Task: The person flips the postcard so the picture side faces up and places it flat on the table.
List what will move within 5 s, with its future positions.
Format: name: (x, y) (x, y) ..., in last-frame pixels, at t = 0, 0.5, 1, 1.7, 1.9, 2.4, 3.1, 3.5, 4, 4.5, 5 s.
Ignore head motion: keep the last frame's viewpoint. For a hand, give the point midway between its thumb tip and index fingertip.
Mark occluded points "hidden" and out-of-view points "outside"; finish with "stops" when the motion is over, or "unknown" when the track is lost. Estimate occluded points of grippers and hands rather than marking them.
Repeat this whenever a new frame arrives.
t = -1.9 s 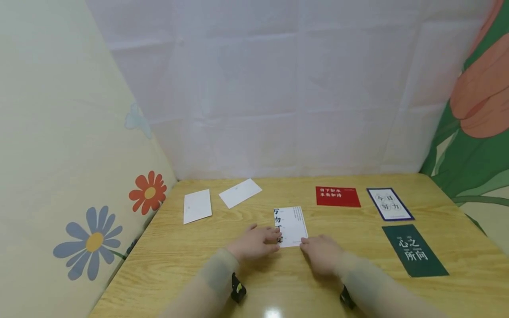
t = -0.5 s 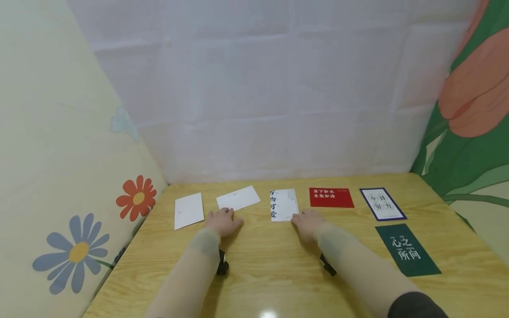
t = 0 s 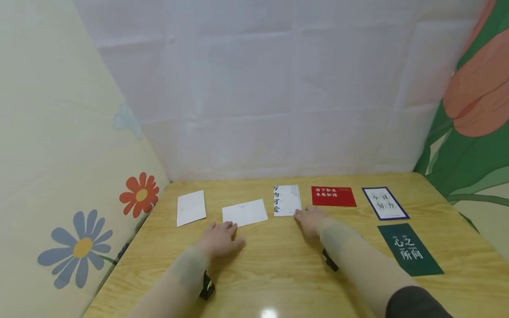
teal landscape postcard with white back: (245, 213) (256, 238) (272, 249) (291, 254) (295, 255) (299, 260) stops
left hand: (226, 231) (232, 260) (247, 273) (267, 280) (271, 282) (272, 283) (263, 254) stops
right hand: (282, 220) (282, 219) (283, 220) (288, 237) (292, 244) (295, 249) stops

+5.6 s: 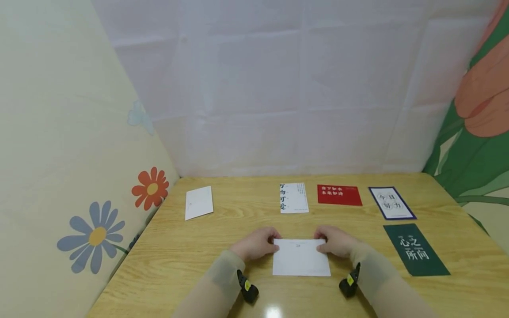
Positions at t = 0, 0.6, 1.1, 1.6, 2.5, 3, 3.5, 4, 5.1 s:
teal landscape postcard with white back: (301, 257) (302, 254) (301, 249) (300, 237) (297, 235) (297, 243) (297, 246) stops
left hand: (264, 243) (264, 240) (262, 232) (261, 223) (257, 235) (258, 248) (258, 256) (258, 258) (249, 227)
right hand: (298, 242) (300, 237) (301, 230) (301, 221) (301, 236) (302, 251) (302, 257) (299, 259) (285, 257)

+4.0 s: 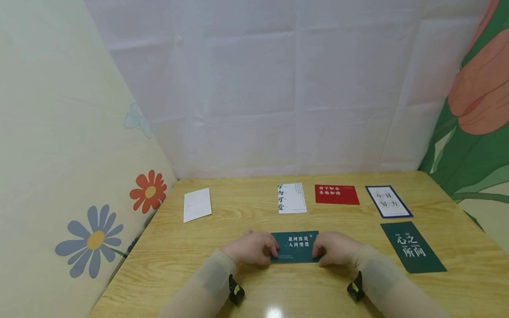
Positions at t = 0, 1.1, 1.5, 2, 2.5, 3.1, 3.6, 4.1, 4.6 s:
teal landscape postcard with white back: (295, 246) (295, 248) (298, 246) (309, 239) (327, 228) (342, 222) stops
dark blue postcard with white back: (197, 204) (197, 204) (197, 204) (197, 205) (205, 212) (220, 224) (247, 238) (273, 253) (295, 266)
left hand: (256, 259) (248, 228) (210, 212) (200, 216) (205, 226) (216, 247) (232, 271) (242, 282) (254, 282)
right hand: (298, 258) (283, 257) (286, 257) (298, 249) (318, 240) (329, 232) stops

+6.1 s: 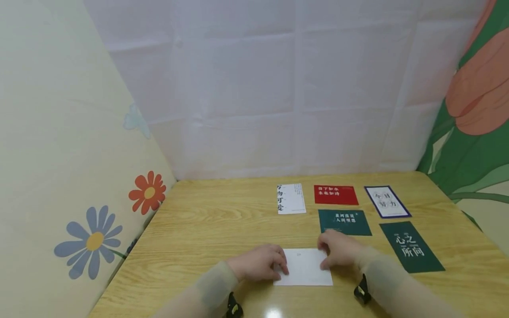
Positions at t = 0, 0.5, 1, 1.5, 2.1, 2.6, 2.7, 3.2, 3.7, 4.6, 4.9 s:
dark blue postcard with white back: (302, 267) (302, 267) (302, 266) (302, 266) (302, 265) (301, 262) (300, 258) (294, 241) (291, 254) (291, 259) (292, 259)
left hand: (267, 274) (267, 267) (268, 257) (268, 256) (265, 255) (263, 245) (262, 242) (256, 239) (255, 263) (255, 276) (253, 271)
right hand: (301, 255) (299, 255) (299, 255) (300, 255) (300, 251) (301, 242) (301, 239) (300, 236) (299, 260) (297, 271) (295, 264)

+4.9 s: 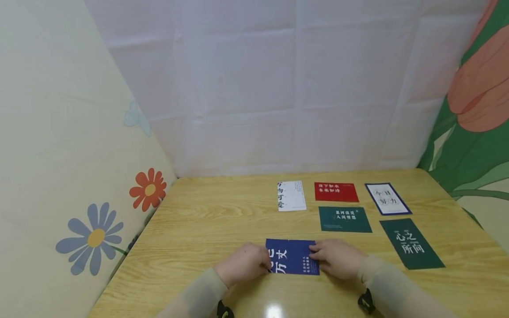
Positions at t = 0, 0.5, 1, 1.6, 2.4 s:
dark blue postcard with white back: (292, 256) (281, 255) (276, 253) (264, 243) (251, 215)
left hand: (253, 268) (251, 254) (257, 256) (245, 247) (231, 221)
right hand: (295, 261) (284, 281) (274, 286) (281, 277) (294, 269)

